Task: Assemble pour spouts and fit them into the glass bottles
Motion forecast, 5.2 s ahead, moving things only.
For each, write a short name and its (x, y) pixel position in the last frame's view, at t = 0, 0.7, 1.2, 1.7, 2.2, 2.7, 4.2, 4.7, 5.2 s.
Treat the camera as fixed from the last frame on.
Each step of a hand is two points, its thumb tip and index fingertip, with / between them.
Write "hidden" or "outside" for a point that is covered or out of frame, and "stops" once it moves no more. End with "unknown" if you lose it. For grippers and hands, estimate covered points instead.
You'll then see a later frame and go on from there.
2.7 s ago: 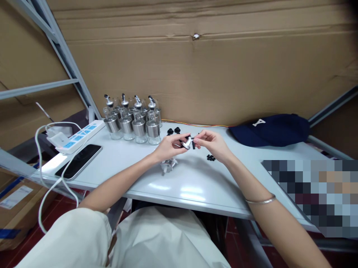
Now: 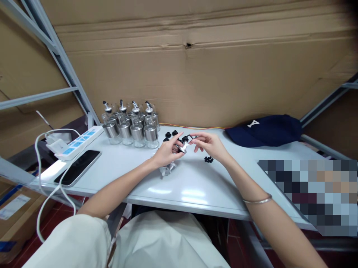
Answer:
left hand: (183, 154)/(184, 132) (183, 153)/(186, 134) (182, 153)/(184, 131) (184, 152)/(183, 129) (184, 152)/(182, 128) (184, 149)/(183, 132) (183, 152)/(183, 136) (184, 151)/(184, 135) (186, 154)/(187, 138)
right hand: (191, 140)/(189, 136) (189, 142)/(184, 136) (188, 143)/(185, 139) (192, 140)/(188, 138) (190, 141)/(187, 139) (187, 144)/(185, 137) (183, 152)/(186, 145) (188, 143)/(188, 144) (191, 146)/(186, 144)

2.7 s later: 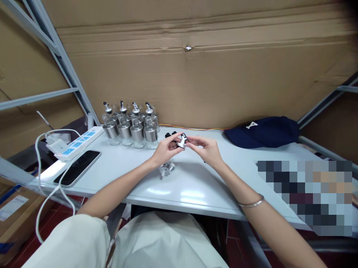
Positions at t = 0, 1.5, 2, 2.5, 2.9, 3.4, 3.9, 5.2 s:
silver pour spout with black stopper: (181, 143) (181, 145) (181, 145) (184, 148) (186, 153) (185, 148) (184, 146) (184, 149)
small black spout lever: (186, 139) (185, 140) (186, 139) (189, 143) (191, 147) (190, 143) stops
left hand: (183, 150)/(183, 133) (183, 152)/(182, 137) (184, 152)/(184, 136) (186, 155)/(187, 139) (187, 159)/(190, 144) (186, 154)/(188, 138) (185, 152)/(186, 134) (181, 155)/(188, 139)
right hand: (187, 145)/(185, 138) (183, 152)/(185, 146) (188, 143)/(188, 145) (191, 146)/(186, 145) (193, 150)/(187, 149) (192, 146)/(186, 143) (191, 145)/(185, 141) (191, 146)/(186, 145)

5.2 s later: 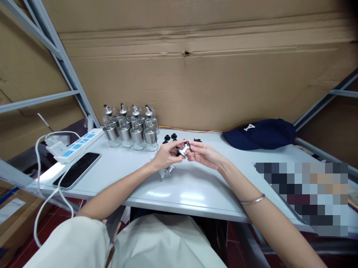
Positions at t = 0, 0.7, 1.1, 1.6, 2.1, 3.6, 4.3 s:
silver pour spout with black stopper: (183, 151) (184, 153) (184, 154) (183, 154) (183, 147) (184, 142) (200, 132)
glass bottle with steel sleeve: (150, 137) (150, 137) (150, 137) (150, 137) (150, 137) (150, 135) (160, 134)
left hand: (180, 157)/(187, 141) (182, 160)/(188, 143) (180, 161)/(189, 146) (180, 161)/(187, 147) (184, 156)/(183, 142) (157, 128)/(150, 117) (160, 131)/(158, 121)
right hand: (190, 148)/(185, 147) (192, 150)/(185, 148) (192, 152)/(186, 152) (189, 153)/(183, 151) (186, 143)/(187, 147) (185, 145)/(183, 140) (200, 135)/(196, 132)

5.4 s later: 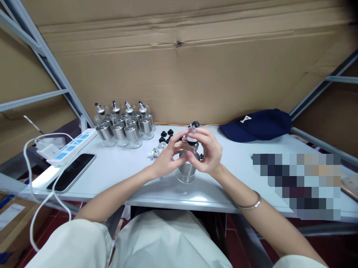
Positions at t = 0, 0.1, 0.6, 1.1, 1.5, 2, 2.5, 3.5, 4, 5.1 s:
silver pour spout with black stopper: (192, 136) (193, 138) (189, 140) (188, 145) (189, 144) (185, 141) (183, 139) (135, 106) (134, 113) (70, 114)
glass bottle with steel sleeve: (187, 165) (187, 166) (185, 167) (185, 168) (185, 168) (184, 166) (184, 162) (143, 128) (142, 132) hidden
glass bottle with steel sleeve: (133, 135) (133, 135) (133, 135) (133, 135) (133, 135) (133, 135) (133, 135) (133, 135) (133, 135) (125, 146)
glass bottle with steel sleeve: (120, 133) (120, 133) (120, 133) (120, 133) (120, 133) (120, 133) (120, 133) (117, 136) (113, 140) (109, 148)
glass bottle with steel sleeve: (106, 133) (106, 133) (106, 133) (106, 133) (106, 133) (106, 133) (106, 133) hidden hidden (98, 134)
left hand: (190, 157)/(188, 132) (190, 158)/(191, 133) (189, 158)/(190, 138) (188, 156)/(189, 143) (187, 156)/(189, 143) (187, 156)/(186, 134) (181, 147)/(184, 135) (130, 122)/(127, 117) (123, 126)/(124, 123) (101, 120)/(96, 116)
right hand: (188, 151)/(189, 137) (188, 150)/(189, 139) (187, 148)/(189, 140) (187, 150)/(188, 148) (187, 149)/(189, 148) (189, 150)/(192, 141) (189, 147)/(188, 138) (139, 111)/(138, 107) (136, 121)/(135, 117) (121, 141)/(115, 130)

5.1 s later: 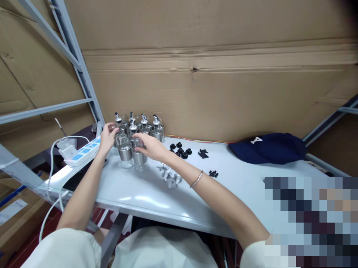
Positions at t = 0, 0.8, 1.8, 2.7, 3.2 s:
glass bottle with steel sleeve: hidden (138, 133) hidden (111, 142) (112, 142)
glass bottle with steel sleeve: (139, 154) (153, 147) (155, 146) (153, 146) (152, 146)
glass bottle with steel sleeve: (125, 153) (125, 153) (125, 153) (137, 149) (140, 145)
glass bottle with steel sleeve: (114, 139) hidden (134, 142) (131, 142) (129, 142)
left hand: (118, 128)/(114, 123) (136, 112)/(131, 106) (138, 132)/(138, 127) (141, 129)/(143, 133) (92, 127)/(95, 125)
right hand: (136, 149)/(132, 138) (152, 140)/(150, 132) (155, 139)/(153, 132) (152, 139)/(150, 132) (146, 144)/(156, 124)

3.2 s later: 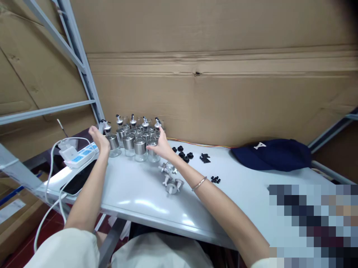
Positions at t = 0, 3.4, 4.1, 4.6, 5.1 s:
bare silver pour spout: hidden (174, 165) (176, 167) (182, 165) (189, 163)
right hand: (147, 147)/(157, 127) (220, 174)/(217, 174) (184, 172)/(183, 175) (194, 157)/(195, 160) (192, 168)/(192, 168)

